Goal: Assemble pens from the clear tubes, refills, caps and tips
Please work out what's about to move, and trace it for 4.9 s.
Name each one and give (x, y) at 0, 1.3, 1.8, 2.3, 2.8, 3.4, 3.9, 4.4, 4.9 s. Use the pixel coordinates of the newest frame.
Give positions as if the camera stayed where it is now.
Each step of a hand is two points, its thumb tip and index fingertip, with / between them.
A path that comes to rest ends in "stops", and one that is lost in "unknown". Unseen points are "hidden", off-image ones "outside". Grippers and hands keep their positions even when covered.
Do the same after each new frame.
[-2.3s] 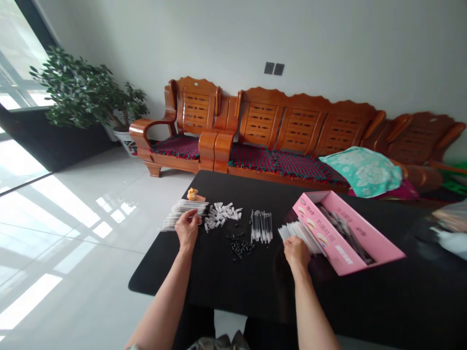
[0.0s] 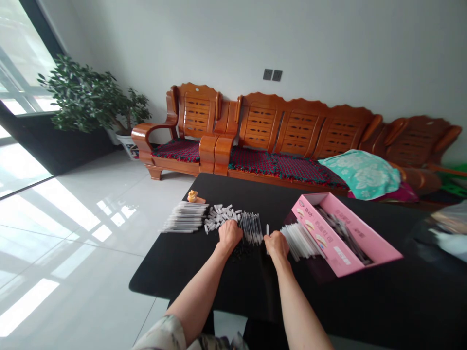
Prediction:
clear pen tube: (267, 231) (271, 210) (270, 216) (260, 227) (277, 232) (273, 231) (270, 230) (263, 228) (262, 228)
thin pen refill: (242, 225) (255, 222) (254, 231) hidden hidden hidden hidden hidden hidden
small black pen tip: hidden hidden hidden hidden hidden hidden (232, 232) (239, 228) (243, 230)
left hand: (236, 230)/(237, 230) (242, 237)/(241, 239) (241, 241)/(240, 243) (240, 229)/(239, 228) (229, 239)/(232, 236) (232, 235)/(234, 236) (233, 232)/(235, 231) (239, 227)/(238, 226) (244, 229)/(242, 229)
right hand: (268, 237)/(268, 240) (267, 212)/(270, 209) (267, 217)/(269, 214) (258, 229)/(259, 228) (275, 232)/(277, 231) (269, 230)/(271, 230) (267, 230)/(269, 229) (261, 228)/(262, 226) (258, 228)/(261, 227)

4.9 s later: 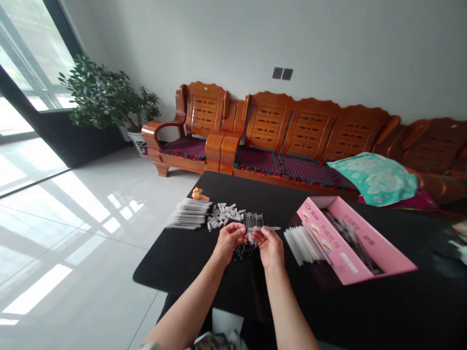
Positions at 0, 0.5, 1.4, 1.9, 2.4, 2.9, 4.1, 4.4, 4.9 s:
clear pen tube: (265, 228) (265, 228) (264, 229) (264, 227) (263, 227) (261, 231) (255, 228) stops
small black pen tip: (246, 229) (246, 229) (244, 229) (244, 229) (244, 229) hidden (276, 237) stops
translucent white pen cap: hidden hidden hidden hidden hidden hidden (222, 222) (231, 224) (232, 225)
left hand: (246, 229)/(245, 229) (246, 229)/(245, 230) (249, 230)/(244, 227) (249, 230)/(244, 225) (247, 228)/(244, 227) (226, 231)/(226, 226) (224, 222)/(222, 220) (233, 224)/(231, 223) (235, 224)/(233, 224)
right hand: (261, 229)/(264, 227) (260, 229)/(263, 228) (260, 227)/(263, 230) (259, 226)/(262, 229) (258, 225)/(262, 228) (261, 228)/(265, 222) (262, 226)/(257, 226) stops

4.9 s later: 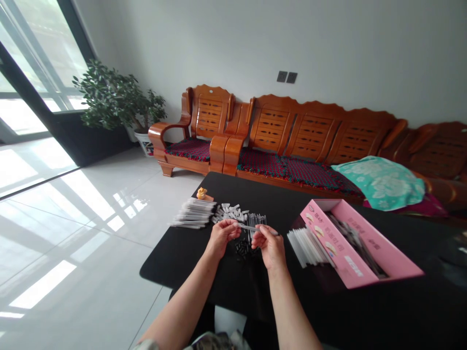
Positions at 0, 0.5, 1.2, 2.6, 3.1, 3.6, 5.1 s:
clear pen tube: (257, 229) (257, 230) (259, 227) (255, 230) (253, 227) (251, 235) (242, 239)
translucent white pen cap: (236, 225) (238, 226) (241, 225) (236, 233) stops
left hand: (240, 224)/(238, 224) (240, 222)/(240, 228) (246, 223)/(246, 225) (238, 228)/(237, 239) (239, 229)/(237, 240) (232, 228)/(239, 230) (235, 222)/(237, 229)
right hand: (261, 226)/(258, 226) (261, 225)/(258, 226) (262, 219)/(259, 223) (256, 223)/(252, 227) (255, 218)/(252, 224) (257, 230)/(252, 231) (246, 242)/(243, 252)

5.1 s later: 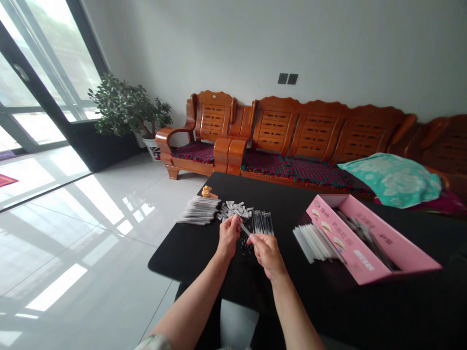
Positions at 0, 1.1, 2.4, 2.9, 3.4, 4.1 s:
clear pen tube: (247, 231) (195, 211) hidden hidden hidden hidden
left hand: (239, 215)/(242, 222) (185, 207)/(184, 207) (252, 230)/(253, 231) (253, 232)/(251, 231) (249, 230)/(249, 230) (245, 229)/(246, 228)
right hand: (251, 234)/(248, 244) (280, 239)/(277, 242) stops

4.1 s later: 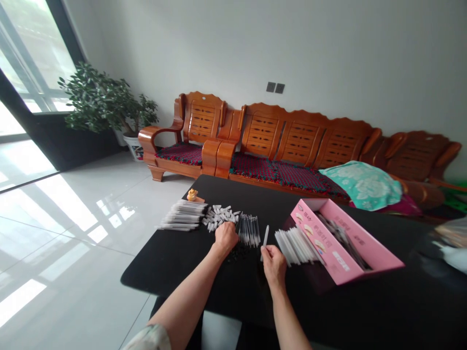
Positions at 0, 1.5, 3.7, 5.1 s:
clear pen tube: (265, 242) (272, 220) (250, 245) (260, 225)
thin pen refill: (238, 229) (253, 232) hidden hidden
left hand: (231, 234)/(232, 233) (228, 254)/(231, 255) (236, 253)/(233, 244) (232, 223)/(235, 224)
right hand: (263, 246)/(263, 250) (265, 221)/(265, 225) (245, 242)/(241, 247) (255, 226)/(254, 228)

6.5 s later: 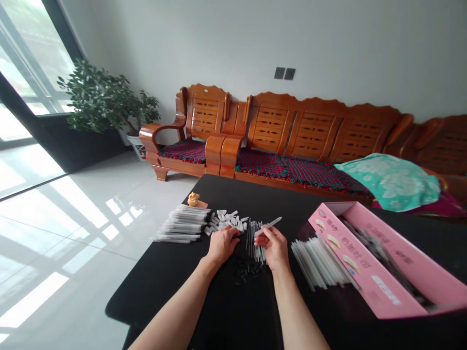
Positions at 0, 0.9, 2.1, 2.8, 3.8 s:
translucent white pen cap: (236, 231) (242, 232) (245, 234) stops
left hand: (238, 240)/(239, 237) (244, 230)/(243, 230) stops

